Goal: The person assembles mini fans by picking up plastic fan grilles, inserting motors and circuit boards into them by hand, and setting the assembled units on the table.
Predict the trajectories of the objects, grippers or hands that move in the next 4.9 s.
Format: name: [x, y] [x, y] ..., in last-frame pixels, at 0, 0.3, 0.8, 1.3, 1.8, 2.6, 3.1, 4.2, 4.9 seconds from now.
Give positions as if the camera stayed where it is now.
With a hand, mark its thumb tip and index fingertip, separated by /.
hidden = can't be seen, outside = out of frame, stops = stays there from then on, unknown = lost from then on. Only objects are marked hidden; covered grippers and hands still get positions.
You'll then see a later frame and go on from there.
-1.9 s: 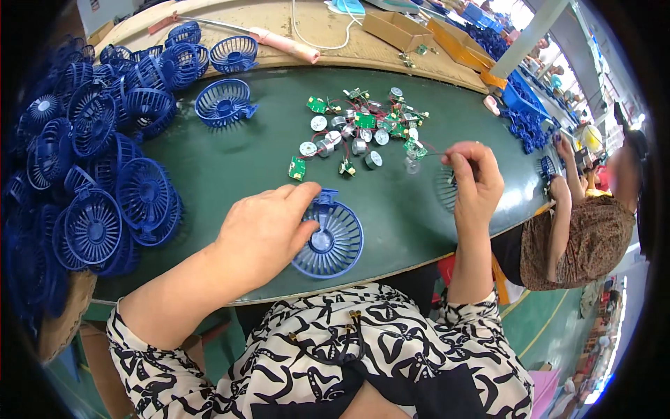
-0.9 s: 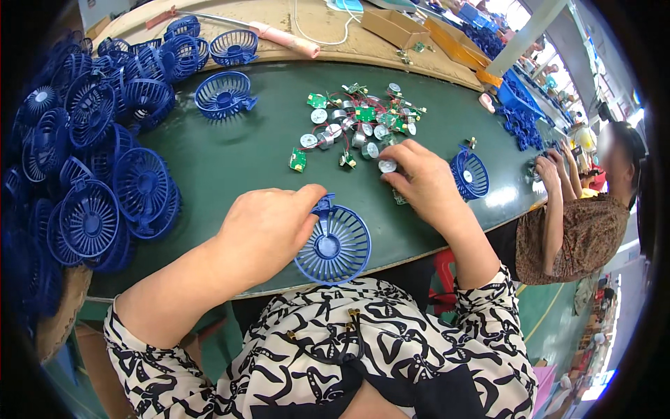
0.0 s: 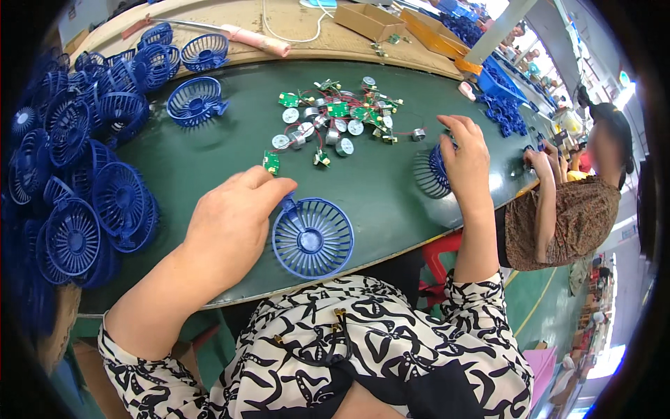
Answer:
blue plastic fan grille: [312, 238] [322, 238] [344, 234] [342, 239] [344, 241] [335, 244] [335, 243] [446, 157] [472, 160]
blue plastic fan grille: [195, 102] [195, 102] [195, 102] [195, 102] [195, 102] [195, 102] [195, 102] [195, 94] [344, 223]
small motor with wired circuit board: [418, 134] [418, 134] [418, 144] [422, 173] [430, 181] [351, 239] [348, 242] [444, 157] [470, 160]
left hand: [265, 208]/[287, 185] [274, 228]/[305, 209] [290, 243]/[307, 227] [294, 251]/[306, 236] [299, 252]/[303, 244] [307, 254]/[319, 239] [305, 256]/[315, 242] [205, 146]/[200, 103] [305, 241]/[310, 231]
right hand: [442, 137]/[440, 121] [423, 153]/[425, 138] [411, 146]/[413, 136] [413, 158]/[418, 162] [416, 183]/[429, 175] [359, 251]/[352, 230] [359, 256]/[348, 235] [436, 177]/[444, 154] [397, 115]/[398, 106]

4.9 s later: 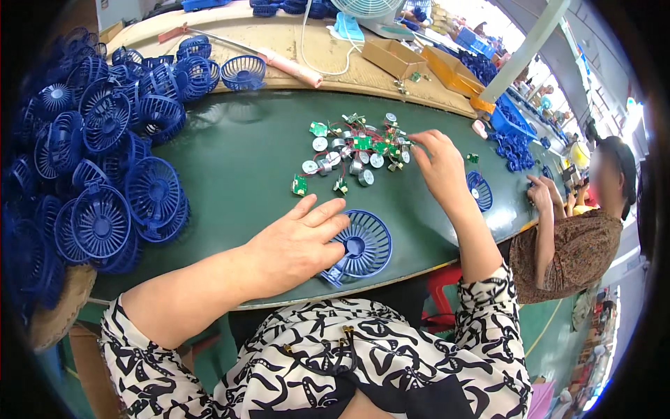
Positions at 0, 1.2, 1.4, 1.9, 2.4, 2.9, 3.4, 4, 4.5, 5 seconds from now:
blue plastic fan grille: [357, 244] [359, 244] [360, 237] [364, 252] [364, 253] [364, 254] [362, 257] [356, 258] [360, 253] [463, 200]
blue plastic fan grille: [153, 193] [153, 193] [153, 193] [153, 193] [153, 193] [153, 193] [153, 193] [153, 193] [153, 193] [140, 180]
small motor with wired circuit board: [404, 141] [395, 201] [425, 220] [419, 214] [415, 217] [426, 228] [371, 254] [361, 258] [359, 252] [459, 199]
left hand: [319, 258]/[325, 250] [329, 278]/[346, 249] [325, 263]/[344, 240] [324, 260]/[333, 248] unknown
right hand: [410, 150]/[411, 141] [393, 208]/[398, 202] [411, 221]/[418, 203] [413, 219]/[420, 212] [408, 224]/[414, 215] [418, 232]/[425, 220] [368, 266]/[368, 246] [366, 273]/[360, 250] [366, 290]/[357, 258] [444, 214]/[454, 199]

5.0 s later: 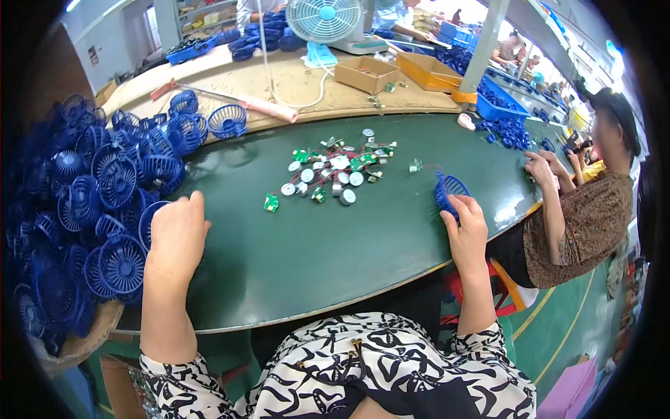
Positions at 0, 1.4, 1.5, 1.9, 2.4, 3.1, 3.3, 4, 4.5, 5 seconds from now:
blue plastic fan grille: [452, 197] [462, 181] [462, 181] [462, 181] [462, 181] hidden hidden hidden hidden hidden
blue plastic fan grille: [155, 223] [322, 239] [327, 240] [334, 247] [343, 258] [344, 268] [344, 268] [349, 277] [346, 275] [344, 270]
small motor with wired circuit board: [450, 197] [463, 183] [463, 183] [463, 183] hidden hidden hidden hidden hidden hidden
small motor with wired circuit board: hidden hidden hidden hidden [392, 151] [386, 227] [386, 228] [388, 139] [381, 236] [359, 265]
left hand: [203, 224]/[193, 206] [304, 274]/[312, 236] [305, 267]/[311, 242] [307, 267]/[314, 251] [312, 274]/[320, 259] [307, 282]/[312, 272] [307, 281]/[311, 271] [309, 288]/[319, 277] stops
right hand: [442, 215]/[448, 198] [392, 172]/[392, 157] [381, 157]/[383, 150] [353, 145]/[358, 146] [407, 119]/[408, 125] [411, 232]/[407, 213] [428, 240]/[422, 225] [381, 153]/[389, 124] [384, 246]/[384, 226] [360, 279]/[360, 260]

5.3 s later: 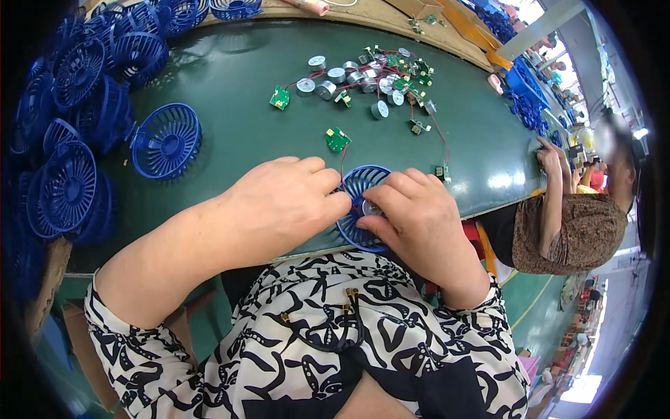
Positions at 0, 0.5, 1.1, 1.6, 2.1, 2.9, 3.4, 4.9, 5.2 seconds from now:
blue plastic fan grille: [366, 207] [372, 207] [435, 160] [497, 141] [497, 141] [497, 141] [497, 141] hidden hidden
blue plastic fan grille: [166, 140] [166, 140] [203, 116] [267, 162] [294, 174] [365, 202] [364, 204] [367, 205] [467, 151]
small motor with wired circuit board: [371, 207] [365, 203] [433, 163] [497, 142] [497, 142] [497, 142] [497, 142] hidden hidden
small motor with wired circuit board: [429, 107] [429, 107] [429, 107] [429, 107] [418, 116] [425, 156] [378, 200] [360, 200] [465, 153]
left hand: [314, 219]/[323, 207] [317, 216]/[324, 206] [236, 145]/[238, 108] [245, 197]/[259, 132] [251, 219]/[268, 134] [312, 214]/[310, 202] [308, 218]/[319, 204] [311, 214]/[322, 189] [91, 203]/[74, 200]
right hand: [362, 226]/[372, 205] [362, 261]/[362, 209] [406, 198]/[428, 165] [419, 189]/[429, 165] [429, 138]/[429, 116] [413, 162]/[422, 148] [372, 217]/[376, 193] [362, 246]/[358, 204] [450, 177]/[458, 156]

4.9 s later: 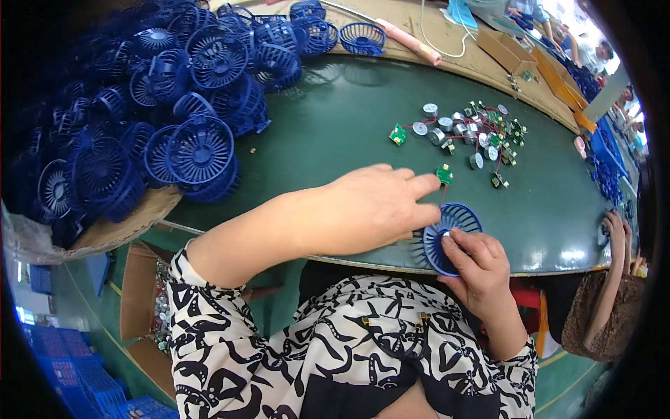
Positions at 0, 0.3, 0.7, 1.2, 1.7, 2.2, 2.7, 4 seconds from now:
blue plastic fan grille: [452, 238] [543, 214] [571, 217] [571, 217] [571, 217] [571, 217] hidden hidden
blue plastic fan grille: [200, 150] [205, 137] [386, 163] [435, 199] [447, 224] [448, 230] [451, 236] [454, 243]
small motor with wired circuit board: [447, 235] [542, 216] [570, 218] [570, 218] [570, 218] [570, 218] hidden hidden
small motor with wired circuit board: hidden hidden hidden hidden [504, 225] [494, 228] [549, 167] [449, 240]
left hand: [405, 236]/[420, 218] [218, 167]/[204, 158] [372, 214]/[375, 208] [415, 211]/[424, 193] [399, 220]/[426, 220] [399, 233]/[420, 219] [403, 236]/[413, 230] [410, 247]/[419, 241]
right hand: [437, 279]/[444, 241] [526, 238]/[536, 219] [507, 216]/[515, 195] [435, 150]/[441, 136] [509, 242]/[503, 223] [478, 241]/[495, 222] [554, 165]/[544, 169] [437, 290]/[445, 250]

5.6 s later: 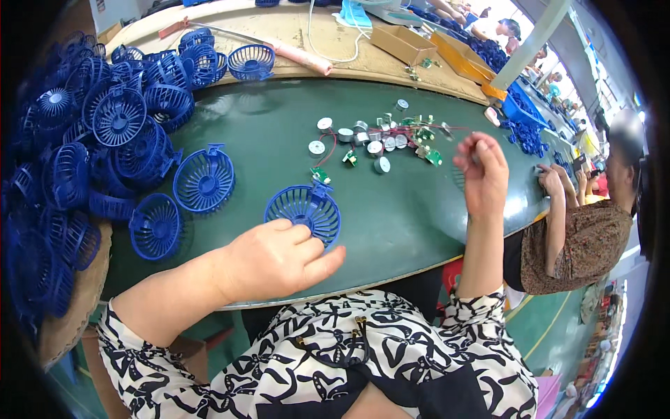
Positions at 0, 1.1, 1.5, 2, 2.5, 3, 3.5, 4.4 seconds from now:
blue plastic fan grille: [303, 217] [345, 222] [347, 225] [350, 233] [356, 259] [356, 255] [357, 260] [346, 260]
small motor with wired circuit board: [471, 150] [423, 31] [410, 193] [427, 223] [412, 213] [421, 223] [418, 230] [359, 260]
left hand: [305, 266]/[331, 253] [314, 278]/[334, 241] [306, 267]/[328, 242] [291, 251]/[317, 225] [297, 266]/[317, 253] [296, 265]/[317, 251] [302, 271]/[321, 257] [303, 273]/[320, 259]
right hand: [475, 143]/[467, 136] [430, 31]/[415, 22] [418, 199]/[407, 183] [411, 246]/[403, 221] [402, 221]/[409, 211] [415, 231]/[419, 212] [408, 245]/[415, 225] [358, 277]/[359, 258]

